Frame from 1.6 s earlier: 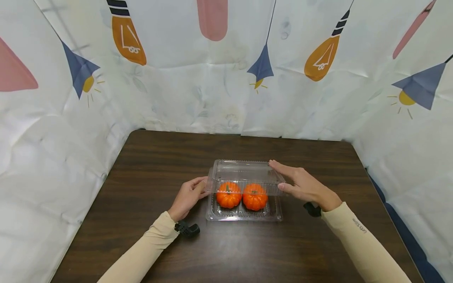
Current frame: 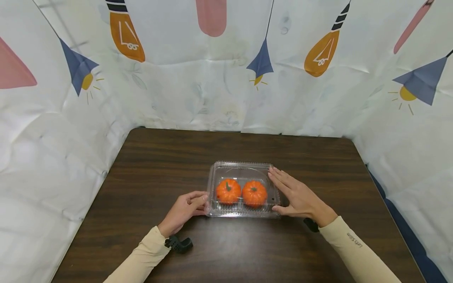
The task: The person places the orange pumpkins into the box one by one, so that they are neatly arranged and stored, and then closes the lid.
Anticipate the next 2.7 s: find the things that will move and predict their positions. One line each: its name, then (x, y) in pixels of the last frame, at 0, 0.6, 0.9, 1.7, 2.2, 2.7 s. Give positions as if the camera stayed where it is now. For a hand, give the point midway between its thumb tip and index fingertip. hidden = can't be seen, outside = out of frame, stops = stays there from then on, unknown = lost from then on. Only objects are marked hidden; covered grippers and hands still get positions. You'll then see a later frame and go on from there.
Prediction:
left hand: (201, 198) (202, 209) (202, 212) (204, 217) stops
right hand: (264, 192) (264, 196) (265, 196) (276, 206) (272, 215) (272, 220)

